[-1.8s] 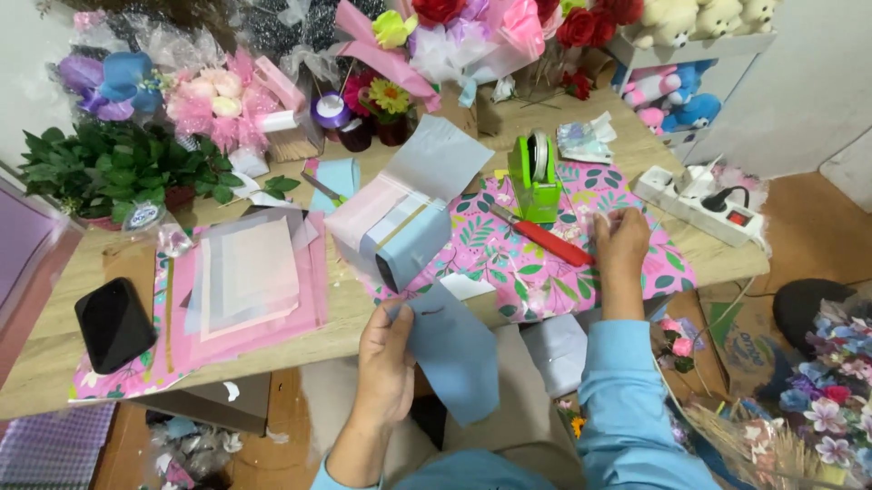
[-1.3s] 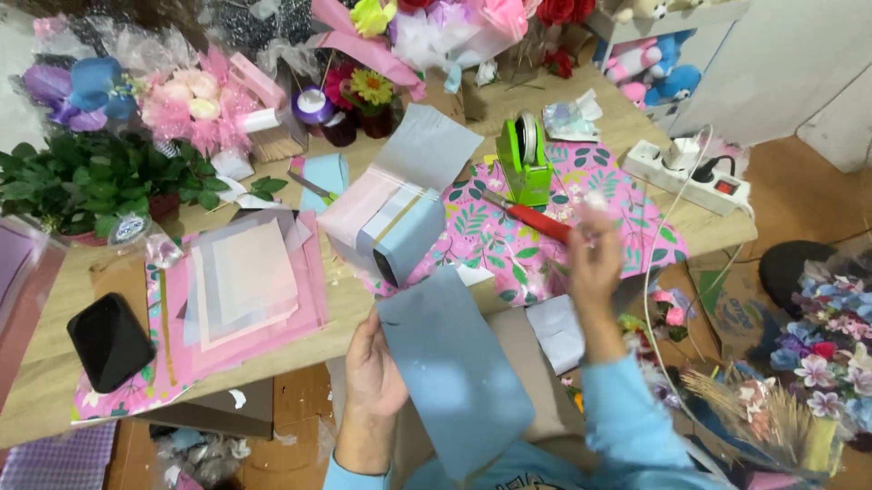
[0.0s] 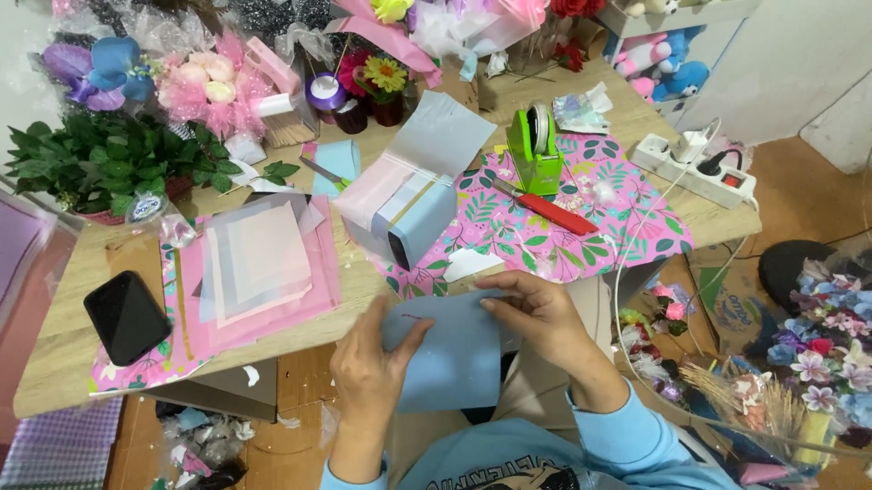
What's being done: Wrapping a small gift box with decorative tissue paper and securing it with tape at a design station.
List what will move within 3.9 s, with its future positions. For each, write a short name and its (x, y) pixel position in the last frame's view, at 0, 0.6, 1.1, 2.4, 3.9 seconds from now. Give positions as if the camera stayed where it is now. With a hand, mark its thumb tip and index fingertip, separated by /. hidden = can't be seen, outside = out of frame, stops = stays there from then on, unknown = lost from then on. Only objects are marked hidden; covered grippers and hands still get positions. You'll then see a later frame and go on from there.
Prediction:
light blue paper sheet: (447, 351) (453, 343) (455, 375) (447, 372) (449, 288)
left hand: (429, 321)/(380, 301) (462, 331)/(458, 329) (466, 324)/(458, 341) (433, 336)/(431, 344) (428, 286)/(433, 284)
right hand: (487, 305)/(477, 286) (467, 320)/(458, 312) (491, 311)/(486, 314) (467, 305)/(464, 303) (468, 321)/(473, 317)

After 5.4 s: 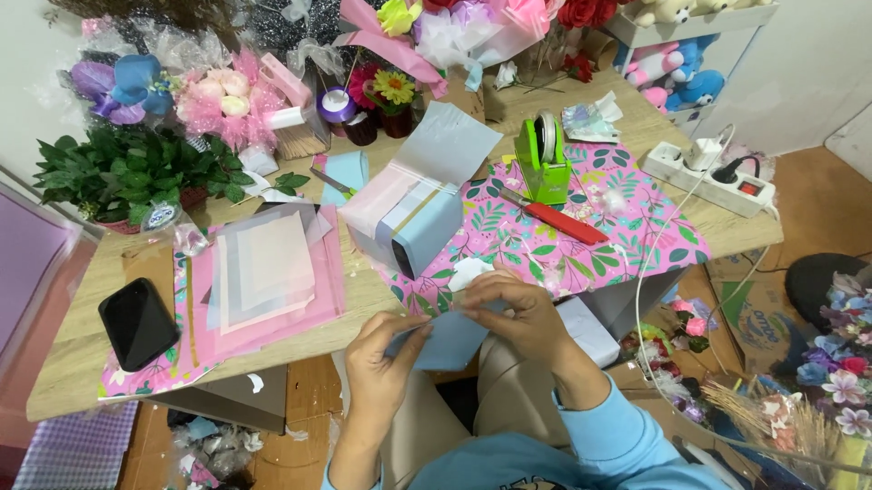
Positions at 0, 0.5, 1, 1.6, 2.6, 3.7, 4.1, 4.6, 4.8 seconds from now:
light blue paper sheet: (444, 340) (460, 363) (406, 319) (397, 330) (405, 341) (441, 384) (450, 402) (449, 399) (432, 397)
left hand: (427, 329)/(427, 321) (425, 319)/(426, 321) (348, 288)/(347, 290) (341, 291)/(340, 293) (419, 366)/(387, 309) (454, 373)/(448, 381) (453, 368)/(447, 367) (437, 348)/(431, 354) (410, 356)/(399, 361)
right hand: (467, 314)/(463, 306) (488, 314)/(488, 321) (605, 196)/(607, 194) (613, 198)/(621, 183) (446, 346)/(454, 328) (470, 358)/(467, 361) (494, 330)/(493, 338) (566, 284)/(558, 275) (625, 214)/(604, 201)

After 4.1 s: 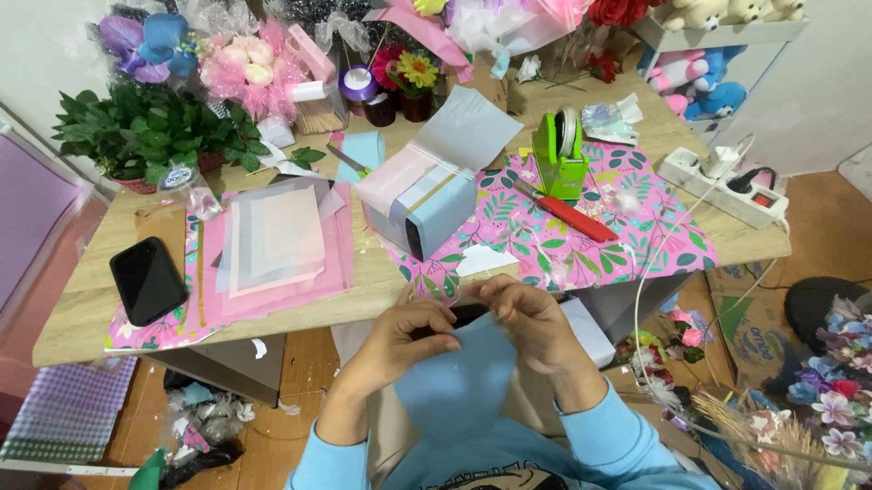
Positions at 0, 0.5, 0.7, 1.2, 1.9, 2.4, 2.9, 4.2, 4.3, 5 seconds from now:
light blue paper sheet: (456, 374) (453, 372) (436, 371) (421, 383) (287, 236) stops
translucent grey-white paper sheet: (467, 129) (467, 129) (467, 129) (467, 129) (467, 129) (467, 129) (467, 129) (467, 129) (467, 129) (532, 213)
pink and blue wrapped gift box: (418, 201) (418, 201) (418, 201) (418, 201) (418, 201) (418, 201) (418, 201) (433, 201) (436, 203) (456, 200)
left hand: (460, 343)/(454, 343) (445, 324)/(438, 330) (418, 330)/(407, 333) (399, 344)/(395, 348) (219, 214)/(224, 229) (292, 228)/(271, 205) (251, 212)/(252, 210) (418, 238)/(426, 205) (406, 234)/(418, 205) (426, 212)/(437, 190)
right hand: (503, 310)/(502, 318) (579, 271)/(572, 261) (644, 207)/(623, 193) (628, 192)/(639, 182) (631, 181)/(634, 180) (630, 185)/(634, 187) (636, 182)/(642, 180) (648, 186)/(663, 188) (620, 193)/(636, 189) (539, 244)/(532, 235)

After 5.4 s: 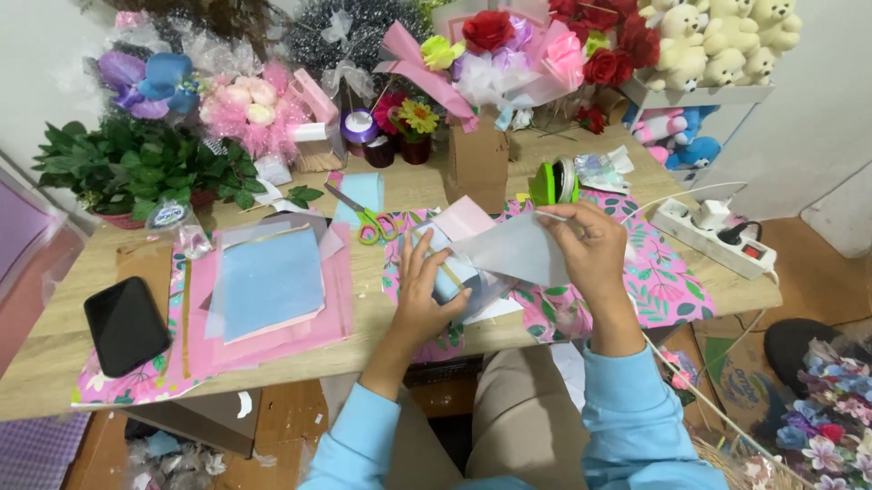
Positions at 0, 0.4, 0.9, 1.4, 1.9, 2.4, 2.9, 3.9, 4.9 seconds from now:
translucent grey-white paper sheet: (515, 250) (557, 221) (596, 221) (611, 226) (455, 327) (454, 366) (431, 333) (396, 334) (432, 367)
left hand: (472, 293)/(454, 253) (467, 297)/(453, 252) (464, 295)/(456, 256) (487, 298)/(462, 260) (440, 333)/(441, 294) (446, 374)/(464, 343) (414, 358)/(439, 335) (368, 350)/(375, 317) (386, 376)/(375, 319)
right hand: (543, 217)/(543, 216) (598, 185)/(598, 192) (659, 189)/(657, 190) (685, 265)/(671, 273) (490, 416)/(487, 369) (469, 351)/(463, 332) (476, 366)/(480, 370) (491, 319)/(490, 318) (478, 318)/(478, 307)

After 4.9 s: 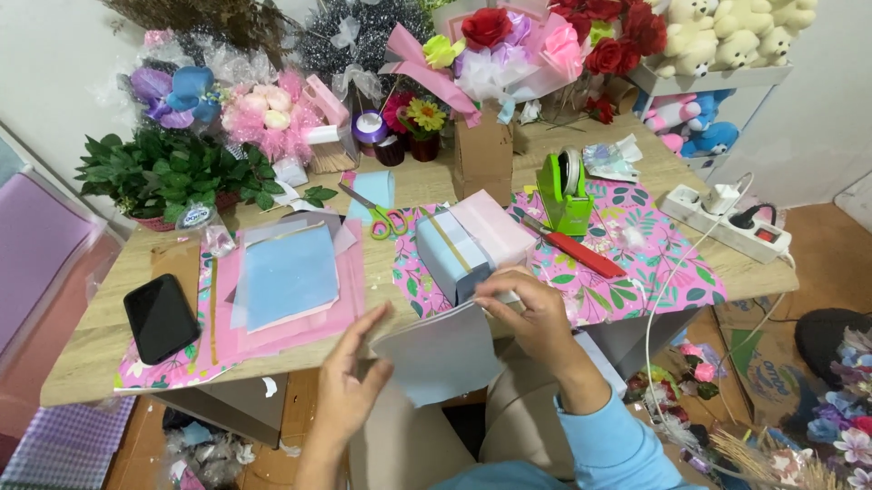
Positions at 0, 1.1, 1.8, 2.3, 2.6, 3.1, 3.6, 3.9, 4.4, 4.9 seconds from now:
translucent grey-white paper sheet: (439, 354) (448, 383) (400, 389) (285, 273) (293, 259) (286, 271) stops
left hand: (393, 360)/(382, 307) (440, 331)/(441, 332) (353, 353)/(356, 355) (232, 251)/(238, 257) (246, 254)/(252, 259) (390, 259)/(363, 226) (458, 270)/(422, 228) (452, 275)/(420, 232) (451, 285)/(419, 236) (454, 288)/(421, 239)
right hand: (478, 304)/(478, 293) (493, 338)/(492, 336) (622, 232)/(634, 221) (622, 233)/(636, 211) (611, 229)/(631, 212) (621, 230)/(632, 221) (638, 232)/(644, 215) (623, 239)/(630, 227) (617, 238)/(620, 232) (618, 237)/(630, 237)

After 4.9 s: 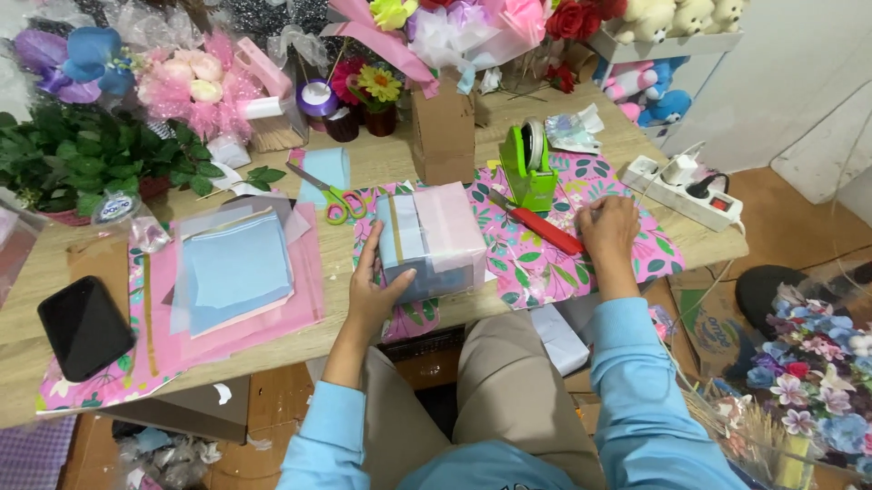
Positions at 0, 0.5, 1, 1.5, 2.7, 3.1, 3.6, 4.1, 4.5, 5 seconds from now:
pink and blue wrapped gift box: (429, 241) (425, 235) (457, 246) (433, 259) (414, 248) (412, 249) (416, 253) (422, 256) (424, 254) (434, 257)
left hand: (421, 275)/(382, 224) (405, 254)/(372, 216) (385, 254)/(399, 245) (416, 266)/(364, 248) (452, 296)/(350, 256) (446, 298)/(348, 261) (447, 308)/(352, 255) (441, 310)/(357, 250) (463, 312)/(371, 261) (432, 310)/(359, 255)
right hand: (584, 211)/(595, 210) (617, 201)/(623, 196) (485, 285)/(524, 232) (475, 304)/(507, 246) (457, 272)/(447, 272) (459, 280)/(459, 279) (479, 271)/(481, 268) (482, 278)/(483, 278) (462, 288)/(471, 253) (478, 291)/(468, 286)

